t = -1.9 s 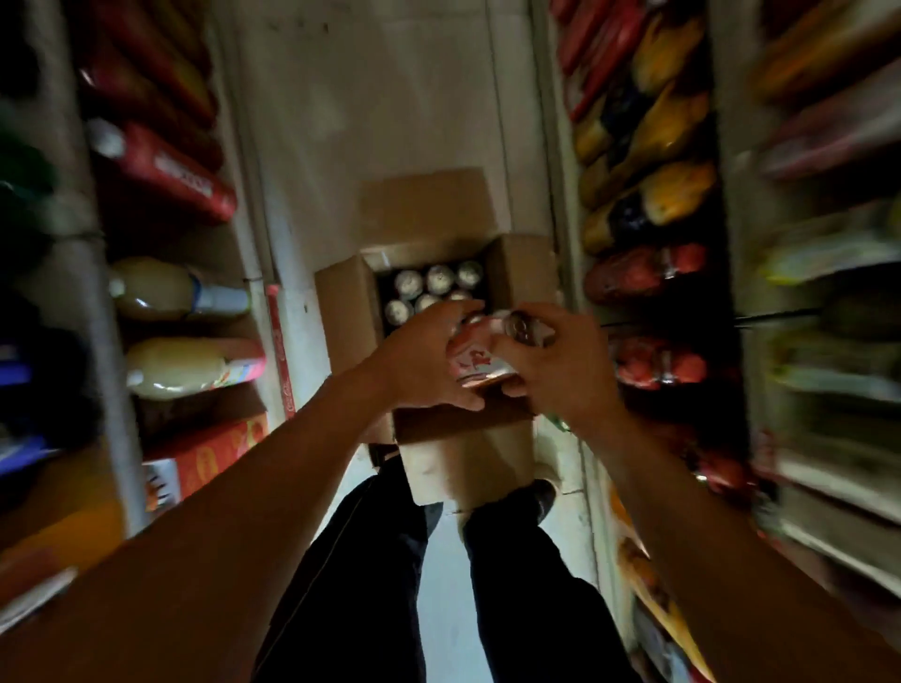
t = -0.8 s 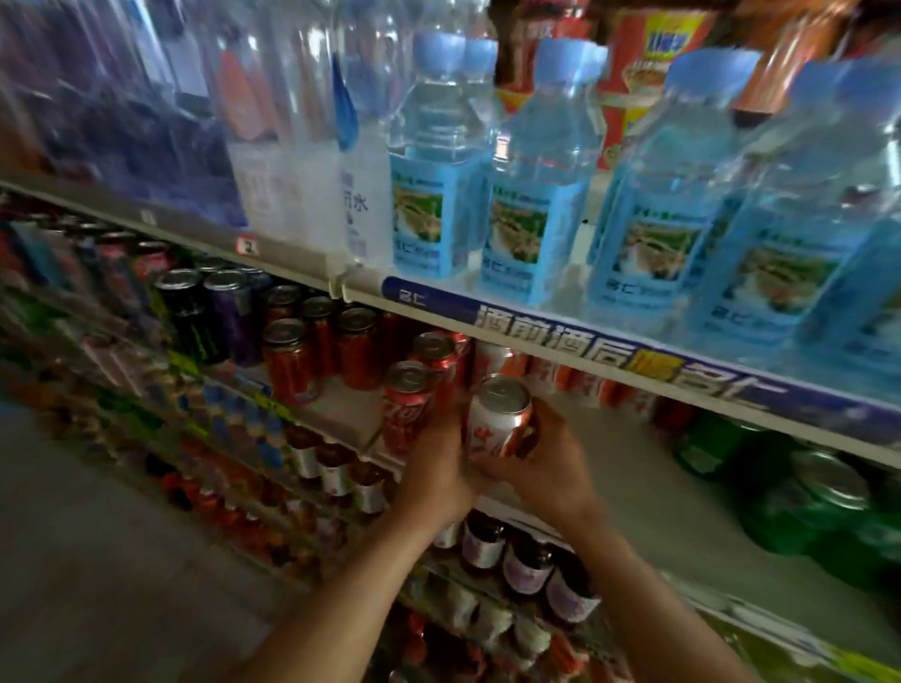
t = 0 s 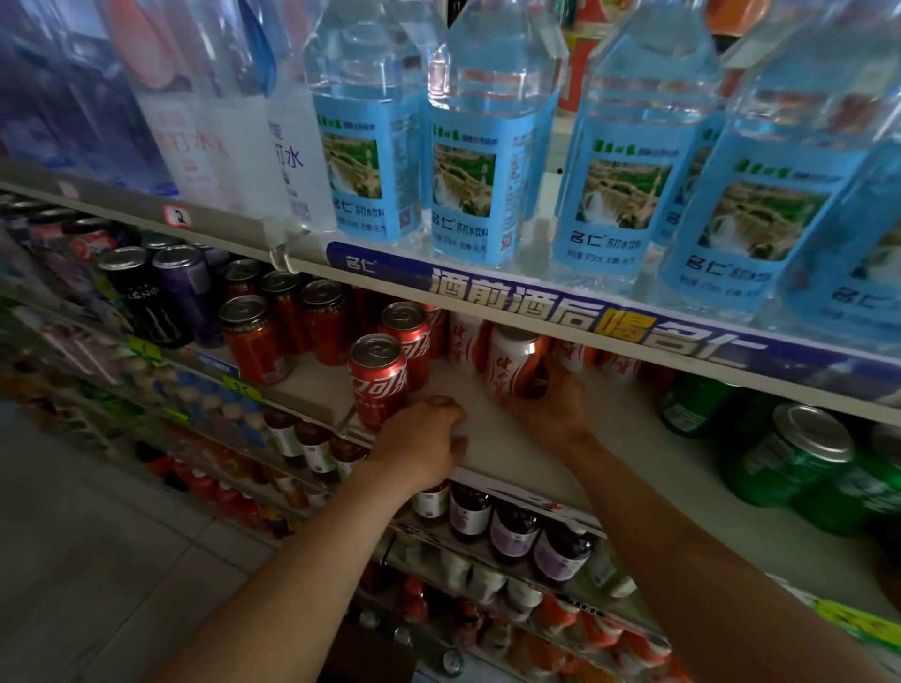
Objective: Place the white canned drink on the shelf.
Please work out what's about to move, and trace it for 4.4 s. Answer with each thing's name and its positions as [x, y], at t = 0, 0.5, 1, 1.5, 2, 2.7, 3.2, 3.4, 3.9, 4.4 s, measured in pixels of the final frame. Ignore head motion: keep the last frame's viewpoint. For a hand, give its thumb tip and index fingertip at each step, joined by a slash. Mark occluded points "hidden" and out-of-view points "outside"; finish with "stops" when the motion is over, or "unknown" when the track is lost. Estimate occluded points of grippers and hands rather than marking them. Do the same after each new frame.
white and orange drink can: hidden hidden hidden hidden outside outside [234, 670] [287, 549] [551, 404] [569, 374]
left hand: [470, 433]/[466, 408] [470, 434]/[465, 407] [471, 431]/[471, 403] [315, 566]/[313, 573] outside outside [289, 681]/[263, 652] [332, 572]/[311, 529] [514, 455]/[495, 410] [498, 442]/[492, 412]
right hand: [495, 391]/[520, 362] [507, 374]/[529, 355] [507, 392]/[531, 363] [306, 571]/[320, 577] outside outside [238, 658]/[247, 629] [264, 591]/[307, 514] [527, 420]/[554, 372] [549, 398]/[579, 365]

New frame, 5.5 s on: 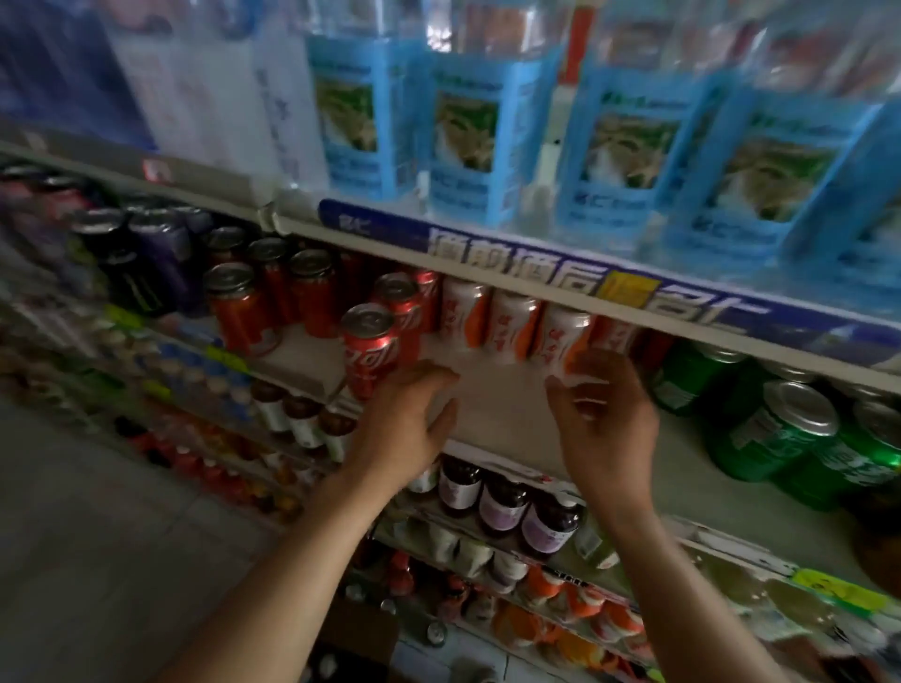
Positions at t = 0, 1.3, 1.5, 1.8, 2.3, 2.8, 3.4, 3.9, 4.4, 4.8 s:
white and orange drink can: hidden [322, 679] outside [237, 670] [347, 425] [588, 386] [611, 368] [609, 361] [612, 357] [609, 353]
left hand: [456, 403]/[460, 375] outside outside outside/[256, 661] [367, 490]/[340, 401] [588, 440]/[578, 396] [548, 440]/[528, 382] [545, 438]/[524, 381] [540, 435]/[528, 379] [364, 477]/[362, 469]
right hand: [548, 381]/[577, 356] [327, 680]/[316, 664] outside outside/[233, 663] [320, 478]/[337, 407] [556, 415]/[592, 381] [583, 383]/[632, 360] [591, 373]/[622, 355] [592, 384]/[627, 367] [387, 527]/[382, 527]

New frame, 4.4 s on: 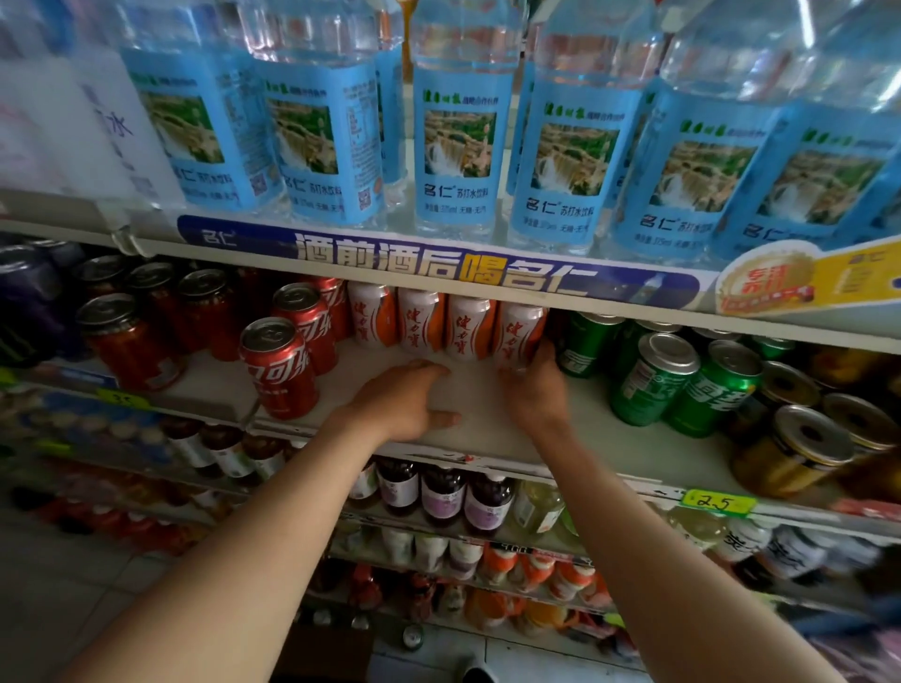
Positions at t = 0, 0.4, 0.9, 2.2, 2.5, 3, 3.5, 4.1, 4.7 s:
white and orange drink can: outside outside outside outside [209, 622] [313, 403] [400, 374] [379, 339] [359, 334]
left hand: [462, 418]/[447, 367] [290, 490]/[288, 483] outside outside [237, 653]/[208, 617] [345, 467]/[303, 388] [417, 417]/[394, 339] [373, 413]/[359, 378] [356, 409]/[355, 412]
right hand: [504, 362]/[535, 341] [316, 534]/[311, 535] outside outside [179, 662]/[183, 613] [243, 458]/[297, 385] [380, 413]/[400, 367] [358, 375]/[392, 333] [349, 370]/[373, 346]

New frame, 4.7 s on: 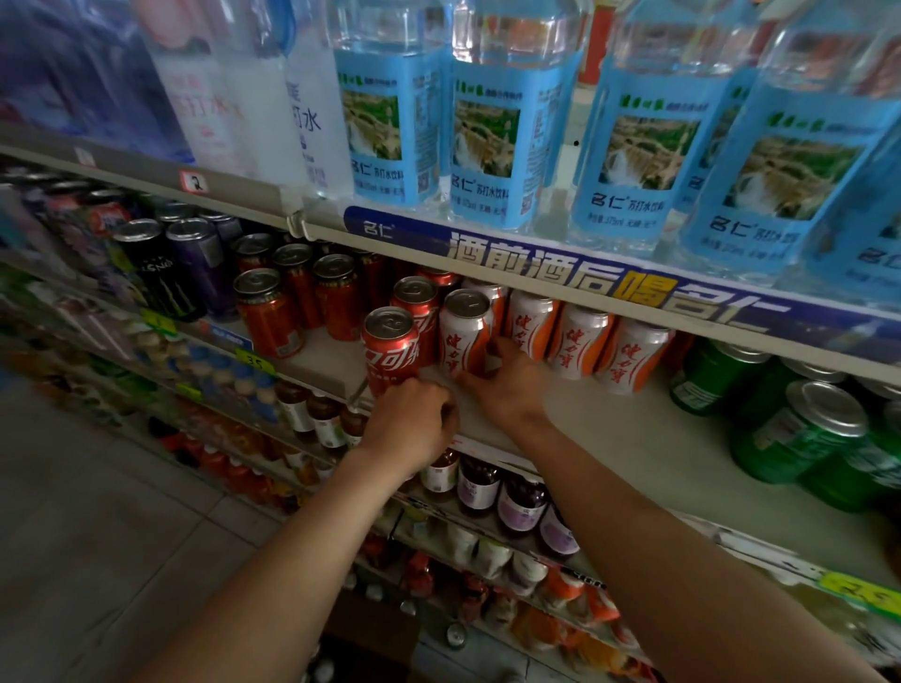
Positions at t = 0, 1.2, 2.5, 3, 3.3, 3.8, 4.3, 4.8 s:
white and orange drink can: hidden hidden outside [290, 662] [266, 558] [446, 400] [520, 381] [518, 362]
left hand: [456, 406]/[453, 408] outside outside outside/[290, 647] [298, 582]/[269, 542] [471, 449]/[446, 363] [534, 428]/[515, 364] [494, 419]/[488, 394]
right hand: [453, 367]/[478, 346] [303, 681]/[298, 651] outside [288, 664]/[284, 638] [246, 578]/[258, 513] [444, 408]/[468, 344] [503, 417]/[529, 357] [496, 401]/[529, 362]

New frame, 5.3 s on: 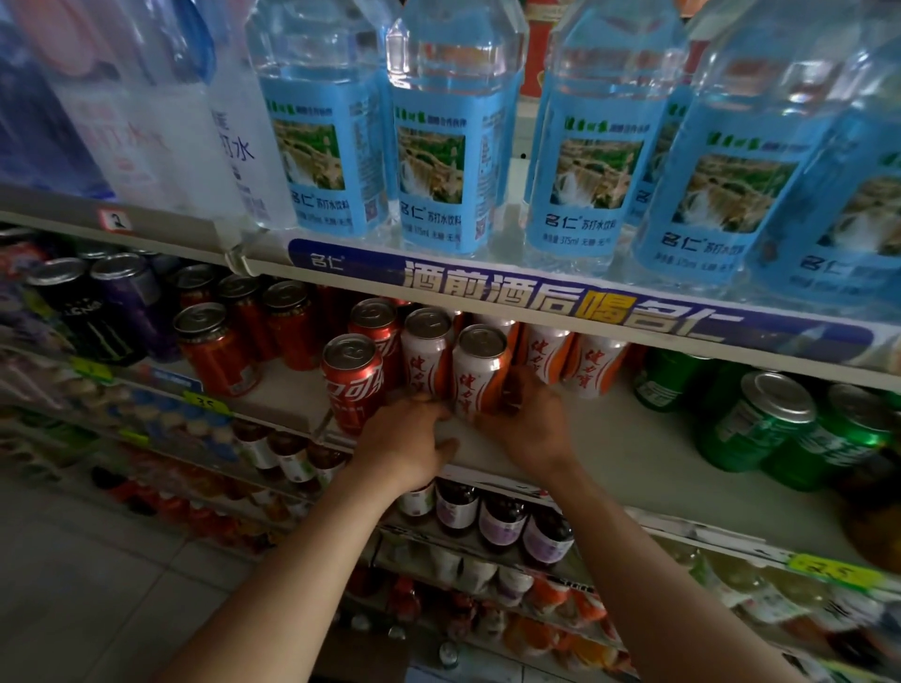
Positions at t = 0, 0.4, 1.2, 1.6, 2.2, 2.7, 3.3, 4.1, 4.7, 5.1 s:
white and orange drink can: outside outside outside outside outside outside [268, 576] [556, 389] [542, 379] [541, 375]
left hand: [461, 436]/[456, 407] [463, 434]/[454, 407] outside outside outside outside [310, 625]/[281, 573] [511, 453]/[492, 422] [491, 441]/[491, 425] [490, 442]/[492, 423]
right hand: [467, 410]/[492, 379] [471, 399]/[495, 371] outside outside outside outside [269, 642]/[266, 559] [533, 419]/[572, 355] [526, 419]/[546, 389] [522, 414]/[550, 384]

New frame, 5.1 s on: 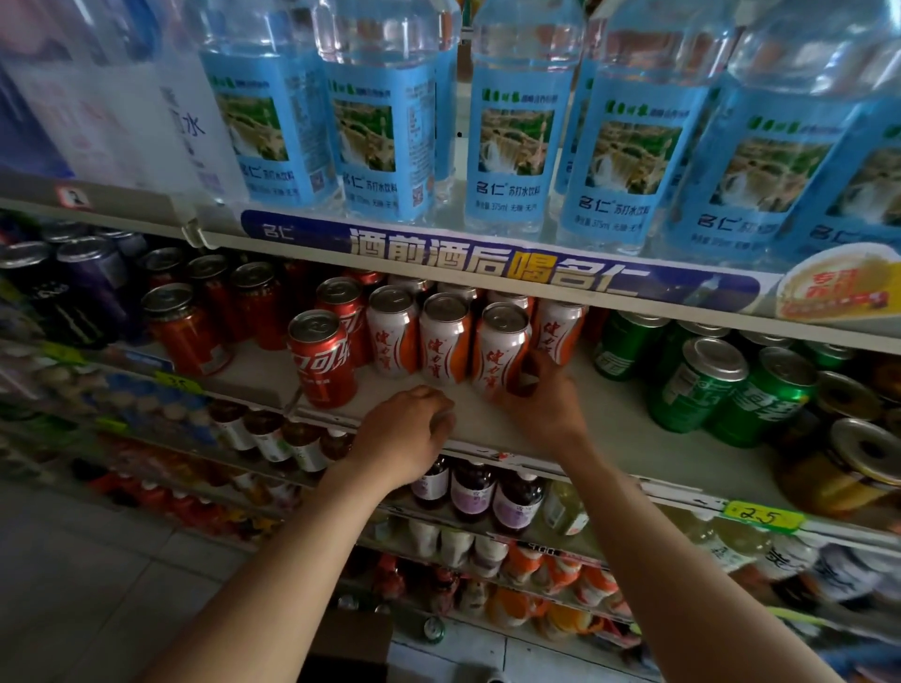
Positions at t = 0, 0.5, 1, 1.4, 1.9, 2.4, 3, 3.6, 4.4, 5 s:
white and orange drink can: outside outside outside outside outside [273, 665] [358, 427] [551, 371] [551, 357] [510, 365]
left hand: [452, 411]/[456, 394] [288, 617]/[285, 610] outside outside outside outside/[261, 660] [375, 500]/[332, 400] [521, 419]/[502, 373] [480, 419]/[485, 386] [351, 450]/[348, 439]
right hand: [483, 383]/[511, 356] [309, 612]/[310, 594] outside outside outside outside/[247, 660] [341, 483]/[345, 419] [523, 401]/[553, 370] [533, 394]/[559, 361] [386, 473]/[407, 483]

